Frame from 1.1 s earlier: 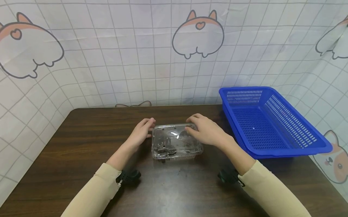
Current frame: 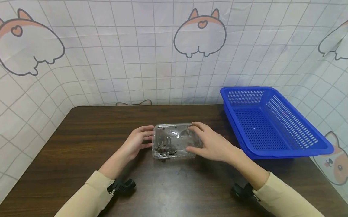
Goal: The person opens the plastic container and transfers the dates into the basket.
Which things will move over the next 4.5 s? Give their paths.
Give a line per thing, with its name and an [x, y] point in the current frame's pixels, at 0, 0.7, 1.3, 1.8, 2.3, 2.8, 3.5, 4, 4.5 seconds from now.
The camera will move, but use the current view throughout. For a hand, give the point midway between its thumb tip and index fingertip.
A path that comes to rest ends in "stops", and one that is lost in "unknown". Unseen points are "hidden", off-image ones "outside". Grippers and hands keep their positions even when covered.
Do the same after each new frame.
clear plastic hinged container lid: [177, 139] [177, 139] [177, 139] [179, 138] [179, 138] [178, 136] [175, 129] [175, 126] [175, 123]
right hand: [186, 137] [184, 142] [185, 142] [186, 139] [190, 140] [193, 140] [191, 135] [190, 129] [192, 124]

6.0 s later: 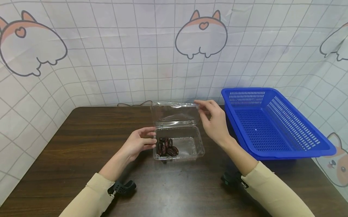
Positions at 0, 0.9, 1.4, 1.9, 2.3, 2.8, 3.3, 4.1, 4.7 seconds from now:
right hand: [196, 106] [196, 105] [195, 109] [195, 113] [195, 118] [194, 119] [193, 118] [187, 124] [181, 133]

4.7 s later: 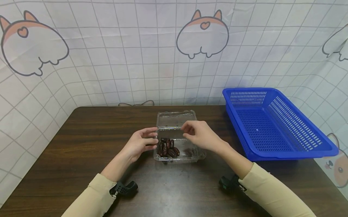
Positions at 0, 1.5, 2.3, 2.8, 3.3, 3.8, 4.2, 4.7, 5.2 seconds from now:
dark brown date: [176, 151] [176, 151] [174, 149] [175, 147] [175, 146] [175, 146] [174, 144] [175, 140] [181, 135]
right hand: [182, 133] [175, 147] [173, 147] [173, 146] [173, 146] [173, 145] [173, 143] [174, 140] [180, 135]

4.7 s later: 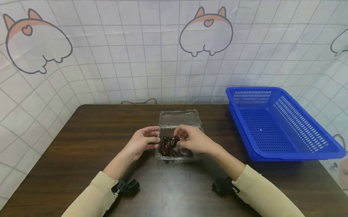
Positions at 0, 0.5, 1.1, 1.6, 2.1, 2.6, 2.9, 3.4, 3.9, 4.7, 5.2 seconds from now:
dark brown date: [177, 139] [183, 134] [188, 131] [198, 126] [207, 123] [214, 121] [218, 120] [229, 119] [233, 119] [248, 119] [252, 121]
right hand: [176, 139] [182, 134] [186, 131] [195, 127] [204, 123] [209, 120] [213, 119] [224, 118] [229, 118] [246, 117] [250, 119]

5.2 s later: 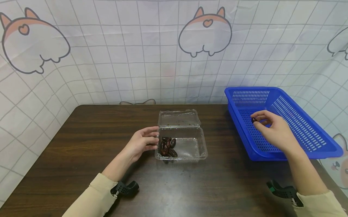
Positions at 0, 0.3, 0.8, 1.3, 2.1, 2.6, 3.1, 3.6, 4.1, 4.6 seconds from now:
dark brown date: [254, 121] [269, 129] stops
right hand: [249, 119] [249, 118] [242, 114] [222, 118] [195, 129] [184, 135] [177, 137] [177, 136] [175, 137] [173, 139]

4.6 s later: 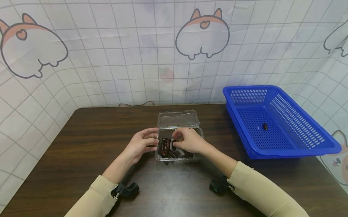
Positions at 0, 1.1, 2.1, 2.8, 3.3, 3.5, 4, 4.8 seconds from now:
dark brown date: [173, 145] [172, 146] [173, 145] [177, 142] [183, 139] [186, 137] [196, 132] [213, 126]
right hand: [172, 140] [172, 145] [171, 145] [175, 142] [181, 139] [183, 137] [193, 132] [209, 126]

